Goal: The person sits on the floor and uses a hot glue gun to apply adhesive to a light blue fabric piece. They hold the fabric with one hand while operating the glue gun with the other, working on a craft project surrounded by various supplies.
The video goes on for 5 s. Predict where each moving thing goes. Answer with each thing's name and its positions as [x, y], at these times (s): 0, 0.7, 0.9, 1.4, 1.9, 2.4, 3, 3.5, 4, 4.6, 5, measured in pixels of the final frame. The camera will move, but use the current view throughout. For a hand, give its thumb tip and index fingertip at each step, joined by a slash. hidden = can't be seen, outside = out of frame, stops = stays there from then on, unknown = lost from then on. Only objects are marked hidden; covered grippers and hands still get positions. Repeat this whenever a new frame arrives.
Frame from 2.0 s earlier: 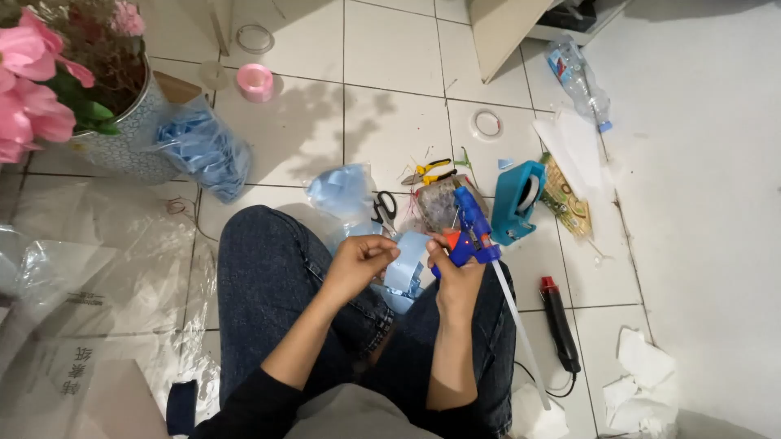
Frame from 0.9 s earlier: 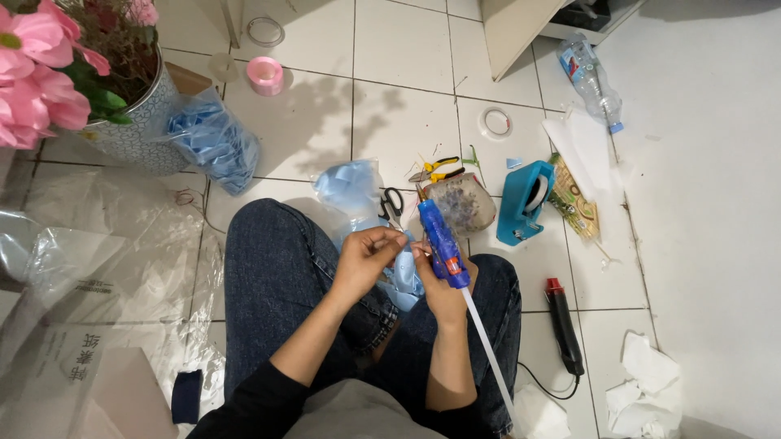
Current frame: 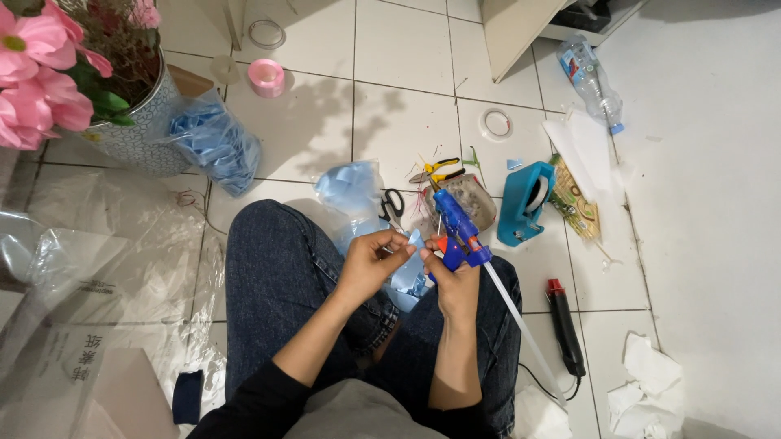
blue hot glue gun: [459, 226] [455, 227] [455, 229] [458, 228] [464, 227] [468, 246] [440, 259] [436, 256] [460, 229] stops
light blue satin ribbon piece: [410, 256] [410, 257] [410, 258] [411, 257] [410, 256] [401, 240] [400, 238] [408, 244] [409, 226] [415, 246] [413, 247]
left hand: [413, 254]/[412, 251] [414, 253]/[411, 249] [413, 255]/[409, 247] [413, 254]/[410, 252] [402, 248]/[408, 249] [392, 235]/[396, 234] [394, 239]/[398, 239] [405, 251]/[411, 248] [405, 232]/[405, 225] [402, 245]/[404, 241] [401, 246]/[404, 246]
right hand: [421, 252]/[433, 241] [419, 254]/[431, 241] [418, 254]/[430, 243] [420, 254]/[432, 241] [424, 250]/[436, 240] [422, 258]/[426, 252] [408, 257]/[415, 255] [414, 251]/[425, 248] [413, 245]/[429, 239] [420, 256]/[437, 243] [419, 262]/[436, 246]

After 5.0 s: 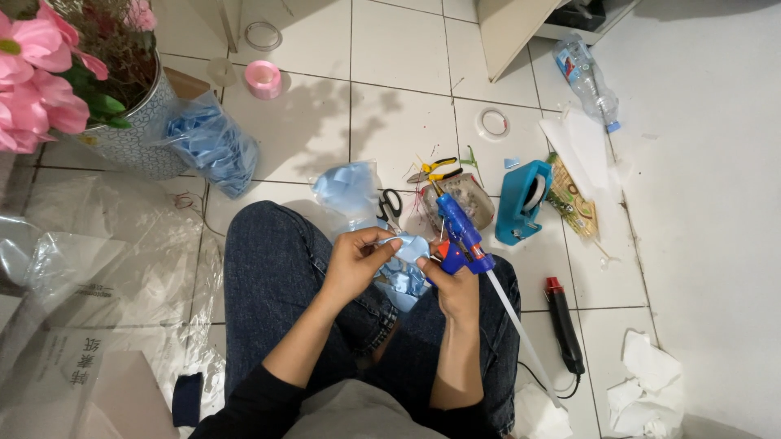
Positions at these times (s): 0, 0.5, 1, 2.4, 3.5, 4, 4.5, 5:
blue hot glue gun: [461, 232] [453, 237] [464, 232] [435, 260] [433, 263] [431, 260] [459, 231] [469, 236]
light blue satin ribbon piece: [411, 248] [414, 258] [412, 250] [378, 237] [372, 226] [374, 225] [401, 254] [410, 263]
left hand: [399, 247]/[402, 246] [402, 261]/[401, 254] [398, 247]/[400, 253] [369, 221]/[375, 218] [363, 219]/[365, 211] [364, 219]/[368, 212] [403, 249]/[402, 240] [407, 259]/[409, 257]
right hand: [417, 262]/[435, 246] [419, 273]/[432, 260] [423, 264]/[435, 251] [426, 271]/[428, 262] [424, 274]/[432, 273] [419, 270]/[428, 274] [423, 250]/[433, 238] [423, 248]/[436, 242]

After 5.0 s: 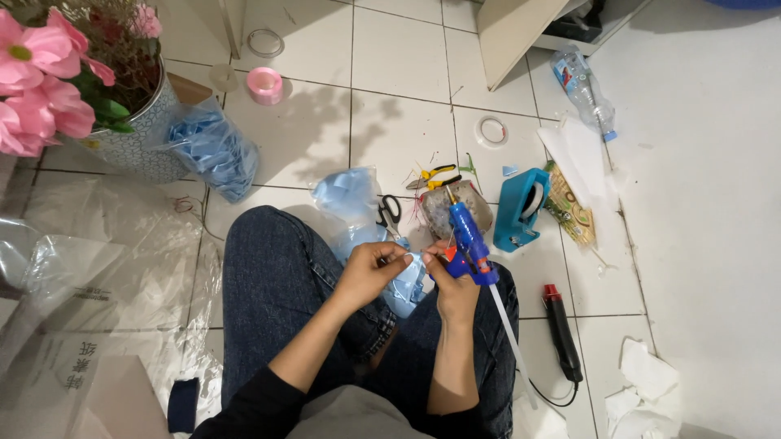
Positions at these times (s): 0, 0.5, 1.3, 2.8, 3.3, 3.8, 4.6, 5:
blue hot glue gun: [470, 241] [447, 261] [451, 239] [451, 281] [440, 263] [440, 251] [457, 235] [460, 235]
light blue satin ribbon piece: [411, 267] [408, 267] [407, 261] [392, 249] [394, 246] [400, 252] [407, 255] [410, 259]
left hand: [408, 263]/[410, 262] [405, 258]/[408, 259] [406, 264]/[408, 262] [383, 237]/[389, 237] [387, 240]/[390, 239] [396, 246]/[400, 247] [398, 246]/[400, 245] [401, 252]/[402, 254]
right hand: [424, 253]/[437, 247] [417, 263]/[416, 261] [416, 259]/[423, 254] [400, 276]/[415, 270] [402, 265]/[414, 263] [398, 261]/[412, 260] [417, 259]/[430, 253] [420, 260]/[434, 249]

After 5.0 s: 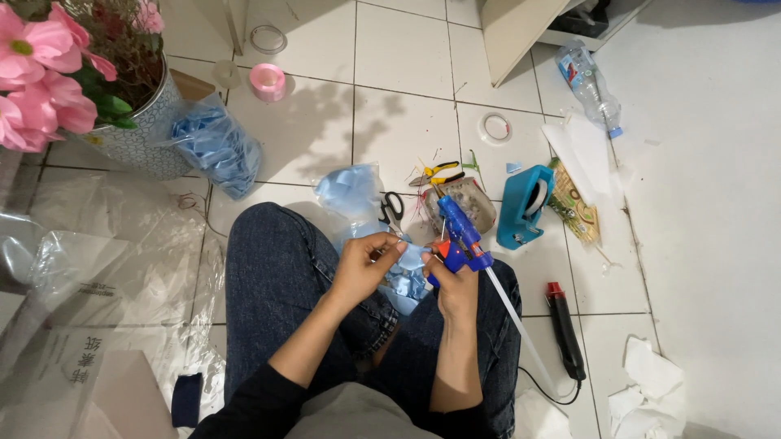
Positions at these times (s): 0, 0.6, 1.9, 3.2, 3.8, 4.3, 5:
blue hot glue gun: [463, 232] [472, 236] [473, 233] [503, 247] [524, 249] [489, 233] [459, 230]
left hand: [403, 248]/[404, 250] [407, 247]/[411, 252] [404, 246]/[407, 247] [378, 276]/[378, 283] [364, 267]/[366, 265] [380, 278]/[385, 279] [368, 255]/[362, 251]
right hand: [423, 257]/[436, 246] [429, 251]/[441, 246] [437, 251]/[445, 242] [476, 248]/[487, 245] [502, 242]/[504, 246] [466, 239]/[471, 238] [441, 238]/[444, 238]

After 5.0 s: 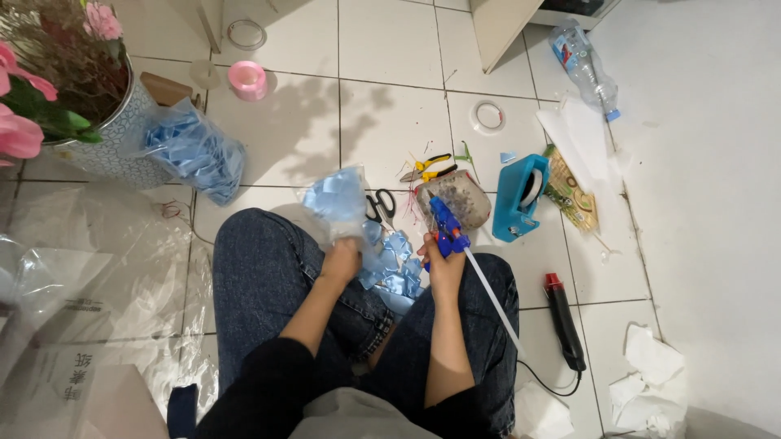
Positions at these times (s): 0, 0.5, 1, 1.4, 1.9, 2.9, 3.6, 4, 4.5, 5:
blue hot glue gun: [445, 226] [431, 224] [466, 228] [452, 240] [426, 256] [420, 254] [421, 261] [418, 260] [450, 242] [475, 233]
light blue satin ribbon piece: hidden [388, 248] [407, 260] [387, 233] [383, 234] [381, 234] [377, 227] [378, 228] [381, 231] [406, 269]
left hand: [358, 253]/[351, 249] [387, 246]/[389, 222] [399, 258]/[401, 242] [378, 234]/[378, 228] [369, 231]/[373, 226] [366, 230]/[371, 223] [360, 223]/[365, 216] [361, 224]/[366, 217] [364, 229]/[369, 224] [393, 262]/[399, 258]
right hand: [428, 234]/[430, 234] [400, 246]/[403, 243] [419, 237]/[431, 236] [446, 244]/[435, 246] [413, 266]/[419, 268] [408, 269]/[417, 274] [408, 275]/[421, 286] [407, 272]/[420, 283] [431, 252]/[433, 253] [432, 245]/[446, 239]

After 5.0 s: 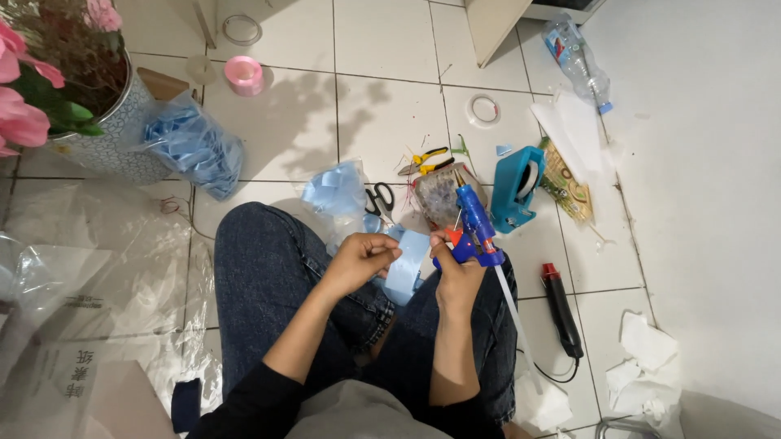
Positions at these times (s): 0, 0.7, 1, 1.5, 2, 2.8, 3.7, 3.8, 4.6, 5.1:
blue hot glue gun: [476, 224] [453, 227] [447, 228] [447, 222] [448, 222] [454, 224] [443, 259] [440, 255] [459, 242] [453, 223]
light blue satin ribbon piece: [408, 262] [404, 257] [403, 257] [402, 261] [403, 261] [405, 261] [393, 237] [396, 237] [398, 229] [404, 235]
left hand: [395, 256]/[400, 251] [398, 243]/[405, 240] [402, 245]/[404, 241] [405, 247]/[405, 244] [405, 250]/[404, 250] [398, 244]/[404, 250] [383, 234]/[389, 237] [384, 234]/[390, 234] [393, 242]/[392, 234] [396, 230]/[398, 229]
right hand: [433, 237]/[447, 231] [411, 240]/[420, 240] [412, 241]/[417, 244] [411, 248]/[423, 240] [416, 250]/[428, 237] [418, 250]/[432, 239] [399, 261]/[405, 258] [403, 257]/[406, 259] [423, 238]/[434, 237] [408, 241]/[423, 234]

